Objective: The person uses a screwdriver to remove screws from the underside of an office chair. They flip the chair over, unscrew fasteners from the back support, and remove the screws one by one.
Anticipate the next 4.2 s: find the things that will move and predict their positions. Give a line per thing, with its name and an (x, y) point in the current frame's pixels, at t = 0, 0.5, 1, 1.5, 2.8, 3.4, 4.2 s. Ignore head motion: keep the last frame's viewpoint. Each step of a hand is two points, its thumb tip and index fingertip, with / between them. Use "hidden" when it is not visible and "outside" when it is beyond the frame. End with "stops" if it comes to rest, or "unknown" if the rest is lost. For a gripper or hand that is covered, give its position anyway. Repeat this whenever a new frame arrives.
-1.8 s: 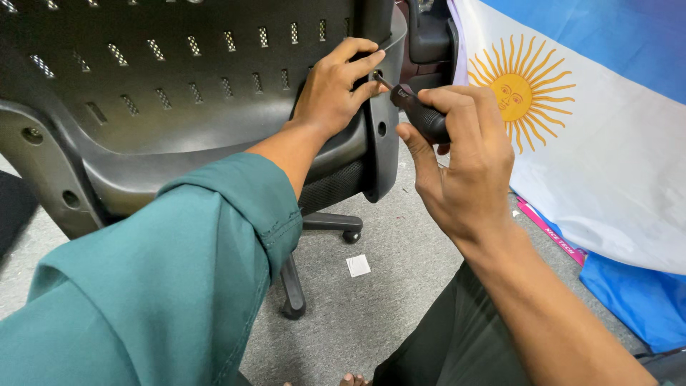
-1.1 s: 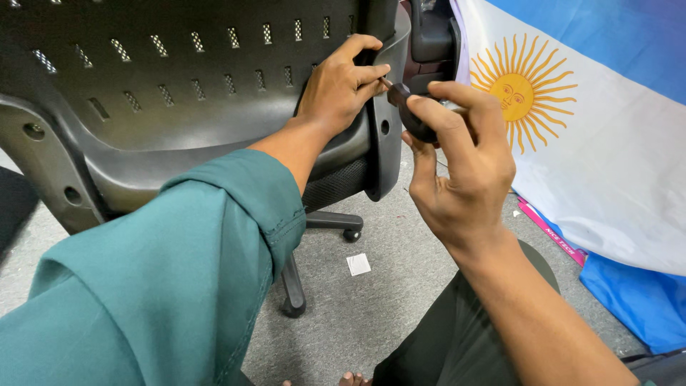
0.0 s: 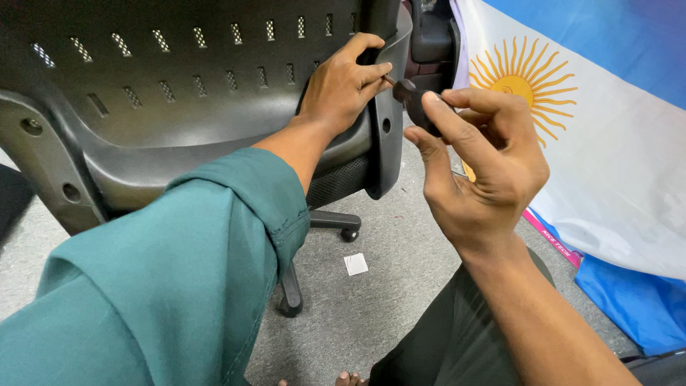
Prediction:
black-handled screwdriver: (416, 103) (414, 110) (424, 99) (438, 102) (445, 100) stops
right hand: (409, 127)/(427, 94) (409, 137)/(425, 98) (433, 125)/(434, 91) (426, 120)/(463, 93) (447, 122)/(478, 90) (443, 120)/(478, 100) (452, 123)/(477, 86)

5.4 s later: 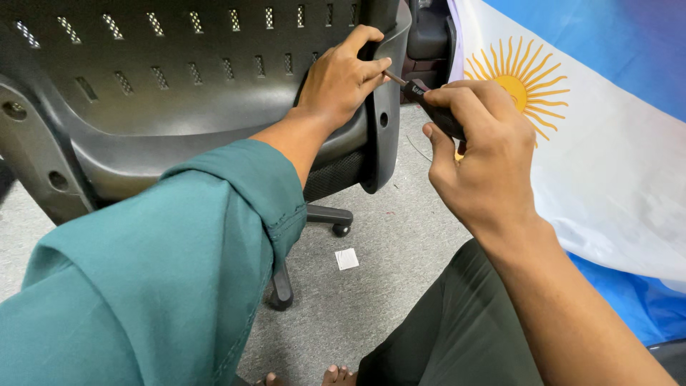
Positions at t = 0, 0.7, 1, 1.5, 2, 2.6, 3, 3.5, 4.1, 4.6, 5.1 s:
black-handled screwdriver: (435, 107) (435, 103) (439, 99) (439, 105) (438, 101) (442, 93) (441, 101) (431, 118) (456, 101) (465, 96) (460, 87)
left hand: (388, 77)/(389, 64) (388, 76)/(388, 63) (389, 78)/(389, 63) (388, 76)/(389, 62) (389, 77)/(390, 62) (389, 75)/(391, 61) (389, 76)/(393, 60) (393, 81)/(395, 67) (380, 291)/(447, 281) (375, 380)/(473, 349) unknown
right hand: (429, 126)/(433, 100) (424, 116)/(434, 97) (443, 112)/(457, 94) (431, 125)/(436, 102) (435, 119)/(444, 97) (438, 105)/(452, 84) (433, 123)/(440, 95) (431, 148)/(429, 120) (451, 113)/(466, 91) (463, 104)/(481, 85) (462, 92)/(484, 69)

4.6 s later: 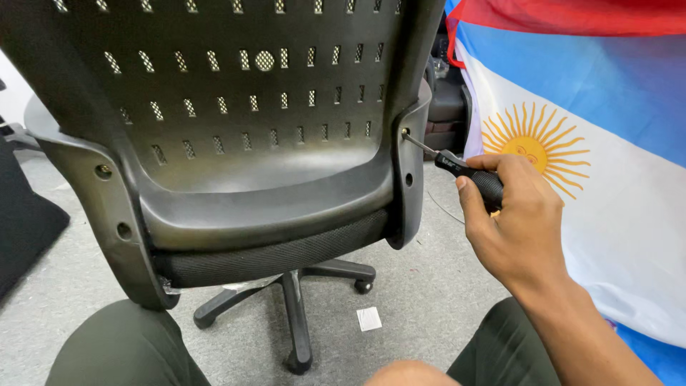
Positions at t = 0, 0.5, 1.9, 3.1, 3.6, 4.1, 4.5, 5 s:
black-handled screwdriver: (463, 172) (459, 165) (457, 170) (455, 169) (458, 168) (445, 167) (445, 169) (454, 172)
right hand: (463, 178)/(476, 163) (461, 169)/(477, 151) (457, 180)/(479, 166) (450, 185)/(458, 159) (456, 180)/(468, 159) (442, 184)/(447, 162) (446, 187)/(454, 164) (452, 183)/(468, 164)

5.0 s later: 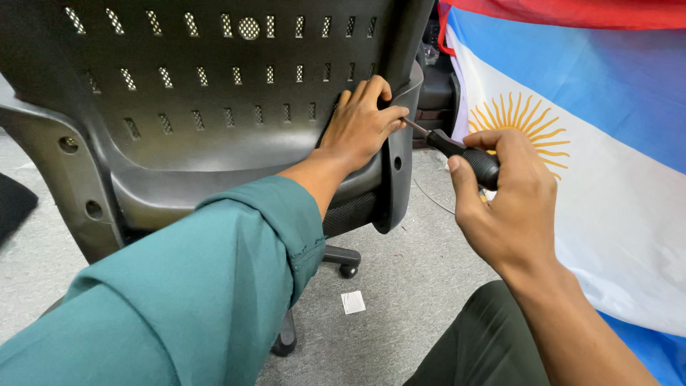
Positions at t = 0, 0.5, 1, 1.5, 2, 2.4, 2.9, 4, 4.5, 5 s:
right hand: (456, 164)/(475, 144) (457, 171)/(468, 150) (460, 162)/(472, 144) (466, 156)/(482, 136) (461, 179)/(460, 146) (458, 167)/(469, 148) (468, 159)/(481, 138) (459, 158)/(475, 138) (467, 169)/(475, 141) (457, 160)/(476, 140)

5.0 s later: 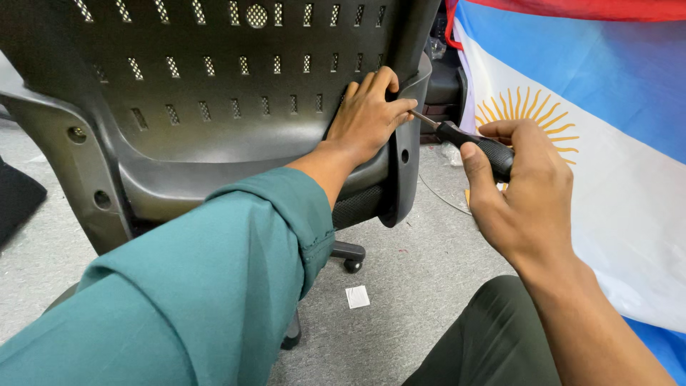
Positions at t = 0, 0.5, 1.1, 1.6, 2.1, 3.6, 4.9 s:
black-handled screwdriver: (468, 144) (471, 147) (477, 144) (482, 145) (477, 148) (482, 142) (484, 140)
right hand: (467, 155)/(487, 135) (472, 167)/(482, 139) (475, 164)/(483, 138) (486, 161)/(504, 136) (478, 157)/(495, 139) (483, 150)/(501, 130) (487, 153)/(501, 129)

